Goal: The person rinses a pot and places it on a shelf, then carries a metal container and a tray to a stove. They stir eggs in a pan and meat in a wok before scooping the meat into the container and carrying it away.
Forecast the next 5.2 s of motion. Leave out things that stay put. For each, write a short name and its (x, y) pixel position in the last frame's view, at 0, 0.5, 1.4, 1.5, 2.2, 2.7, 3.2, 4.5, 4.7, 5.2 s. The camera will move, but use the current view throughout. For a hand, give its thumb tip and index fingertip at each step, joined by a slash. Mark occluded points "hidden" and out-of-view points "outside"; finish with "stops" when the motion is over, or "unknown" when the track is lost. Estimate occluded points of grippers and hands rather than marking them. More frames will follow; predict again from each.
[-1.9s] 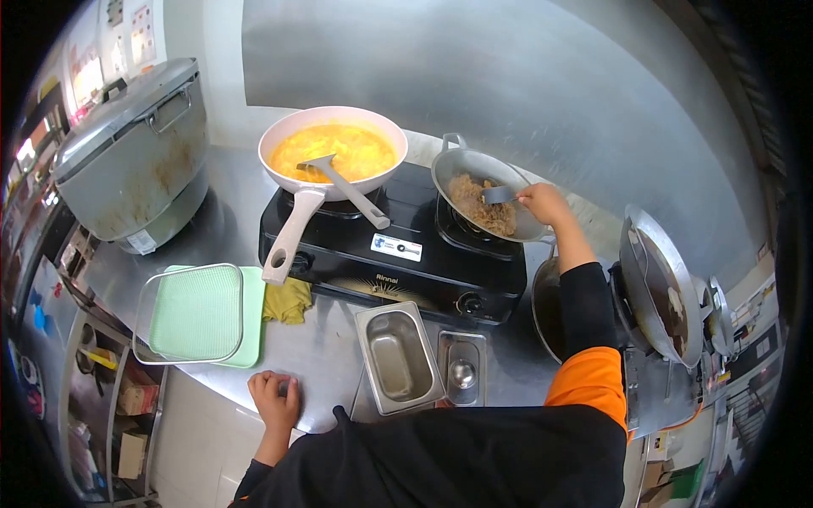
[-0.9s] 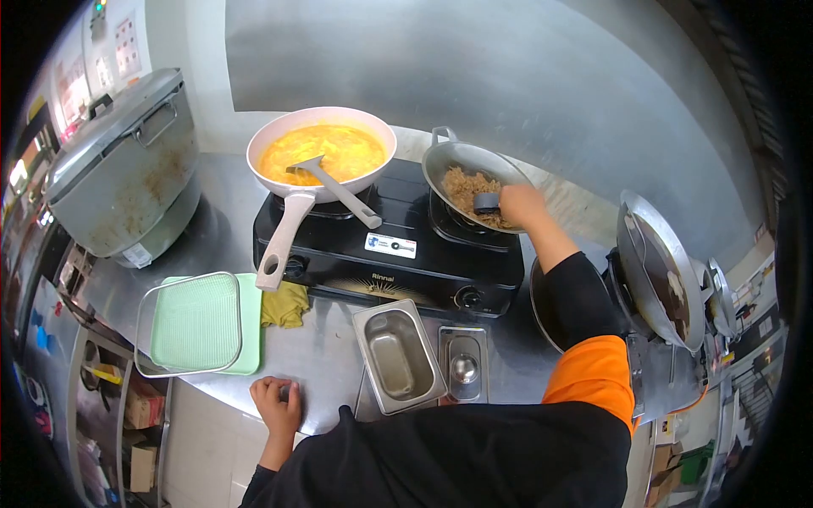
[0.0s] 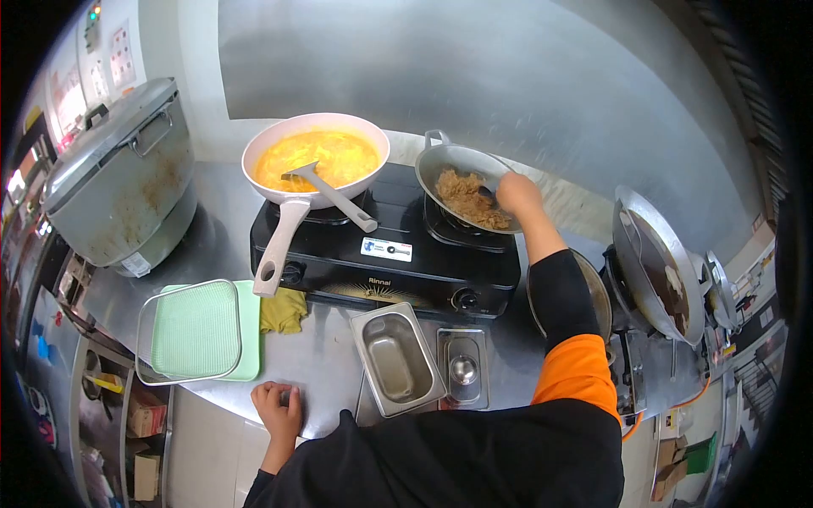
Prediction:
small grey ladle: (489, 192) (499, 176) hidden hidden (457, 175) (456, 177) (455, 175) (479, 194) (483, 207) (480, 207)
right hand: (505, 188)/(508, 189) (507, 176)/(507, 175) (497, 165)/(496, 166) (491, 171)/(490, 172) (479, 174)/(481, 174) (471, 181)/(474, 181) (479, 164)/(483, 161) (495, 183)/(500, 183) (498, 200)/(503, 200) (502, 198)/(504, 199)

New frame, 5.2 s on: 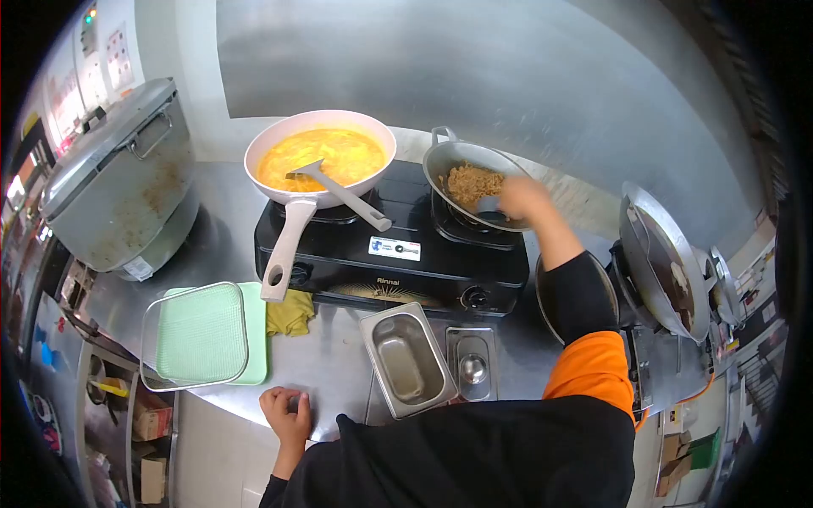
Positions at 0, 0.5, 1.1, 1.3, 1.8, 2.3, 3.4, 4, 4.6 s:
small grey ladle: (489, 204) (487, 193) (485, 182) (483, 180) (474, 189) (495, 180) (475, 158) (475, 189) (515, 179)
right hand: (512, 195)/(513, 196) (512, 187)/(513, 187) (498, 177)/(504, 180) (495, 179)/(503, 183) (495, 194)/(495, 195) (511, 175)/(511, 175) (489, 170)/(489, 169) (499, 188)/(499, 187) (531, 185)/(530, 186)

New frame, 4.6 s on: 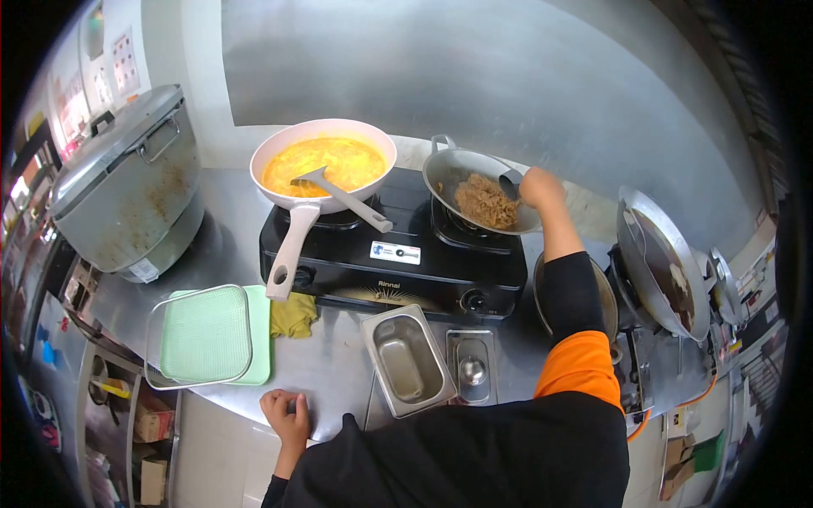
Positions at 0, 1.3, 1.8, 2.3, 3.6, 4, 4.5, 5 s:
small grey ladle: (511, 184) (465, 308) (467, 284) (532, 196) (479, 199) (483, 195) (505, 195) (479, 202)
deep rectangular steel container: (409, 361) (405, 358) (410, 355) (447, 266) (452, 241) stops
left hand: (302, 399)/(295, 400) (397, 382)/(396, 373) (396, 360)/(396, 356) (439, 259)/(438, 272) (456, 226)/(453, 235) (453, 226)/(450, 234) (452, 230)/(449, 238) (452, 233)/(448, 241)
right hand: (526, 189)/(526, 190) (482, 323)/(487, 323) (478, 308)/(485, 311) (542, 211)/(544, 218) (493, 206)/(493, 206) (498, 203)/(498, 202) (521, 201)/(519, 201) (498, 205)/(498, 205)

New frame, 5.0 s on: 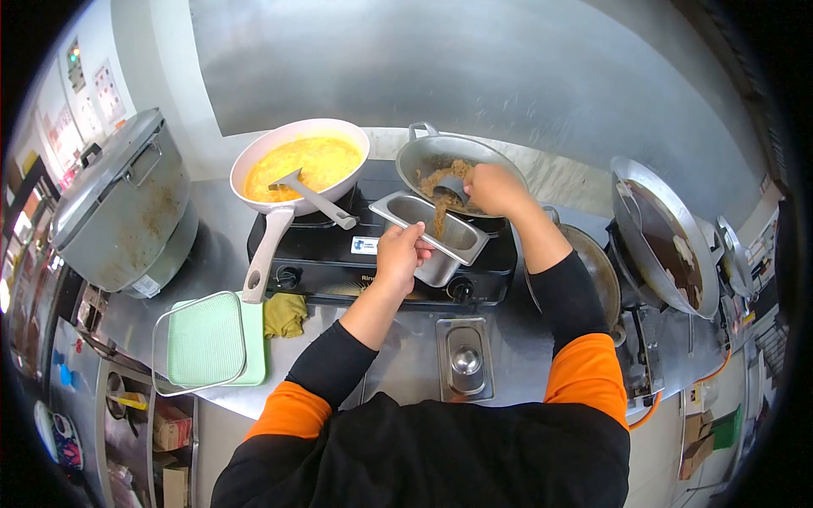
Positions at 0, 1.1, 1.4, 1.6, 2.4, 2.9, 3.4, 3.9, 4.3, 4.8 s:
small grey ladle: (451, 188) (439, 180) (440, 180) (440, 176) (445, 176) (465, 165) (442, 182) (477, 164) (459, 188) (441, 177)
right hand: (470, 189)/(472, 188) (453, 182)/(455, 183) (455, 189)/(457, 189) (459, 187)/(460, 189) (471, 179)/(471, 179) (478, 170)/(479, 171) (464, 182)/(462, 181) (493, 171)/(492, 171) (477, 184)/(479, 183) (472, 169)/(471, 167)

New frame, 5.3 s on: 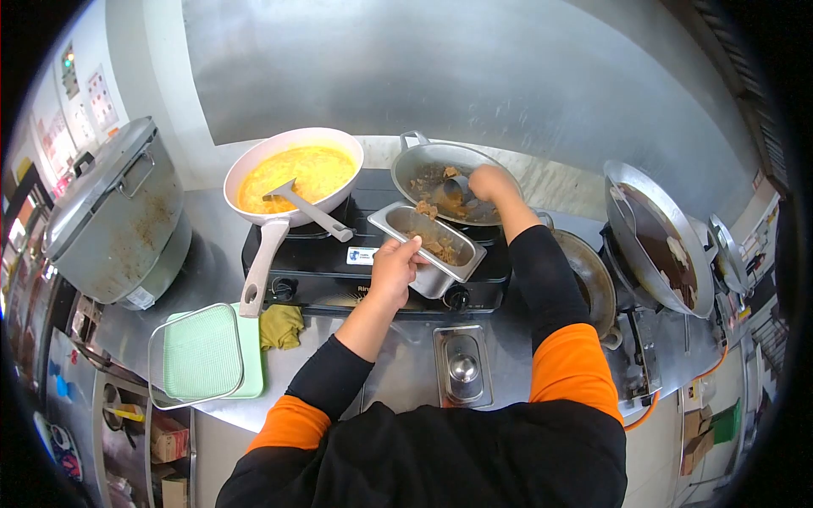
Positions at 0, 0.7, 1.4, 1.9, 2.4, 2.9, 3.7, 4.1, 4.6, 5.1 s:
small grey ladle: (457, 187) (426, 190) (444, 188) (444, 180) (462, 157) (435, 192) (472, 202) (440, 189) (427, 193) (438, 182)
right hand: (476, 186)/(478, 186) (458, 192)/(456, 189) (464, 195)/(463, 194) (474, 179)/(469, 176) (471, 168)/(471, 169) (464, 193)/(457, 189) (486, 201)/(490, 202) (467, 183)/(465, 180) (447, 196)/(448, 196) (450, 187)/(452, 189)

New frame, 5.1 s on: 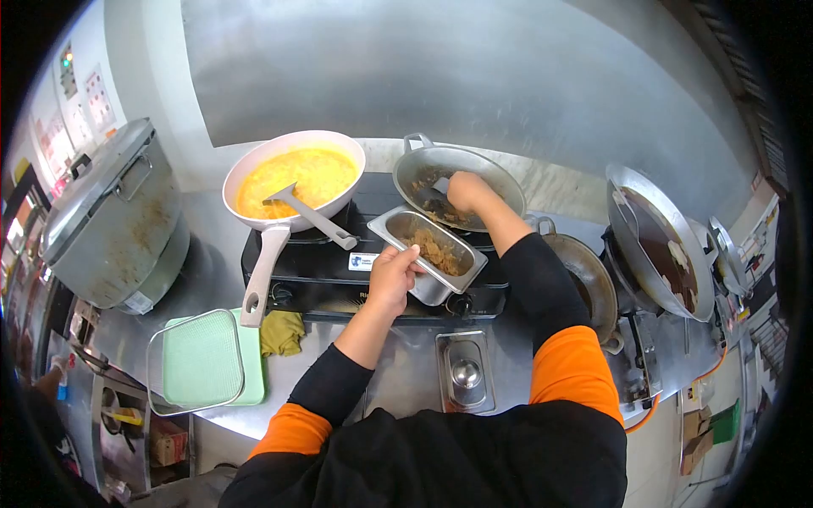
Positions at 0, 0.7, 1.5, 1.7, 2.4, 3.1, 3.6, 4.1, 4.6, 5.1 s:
small grey ladle: (441, 187) (437, 190) (432, 196) (449, 191) (431, 195) (458, 192) (453, 205) (433, 231) (476, 191) (446, 202)
deep rectangular steel container: (428, 253) (427, 252) (421, 248) (424, 249) (425, 250) (427, 251) (433, 257) (427, 260) (420, 281) (411, 310)
left hand: (415, 246)/(418, 250) (414, 247)/(416, 249) (409, 243)/(411, 248) (412, 244)/(414, 248) (414, 246)/(418, 250) (415, 247)/(417, 252) (421, 251)/(425, 254) (410, 256)/(411, 260) (396, 290)/(395, 287) (391, 321)/(392, 315)
right hand: (453, 192)/(455, 193) (492, 168)/(491, 169) (456, 202)/(451, 199) (472, 194)/(466, 191) (450, 196)/(450, 193) (476, 188)/(476, 186) (487, 190)/(481, 191) (476, 245)/(472, 238) (487, 190)/(487, 188) (471, 182)/(476, 188)

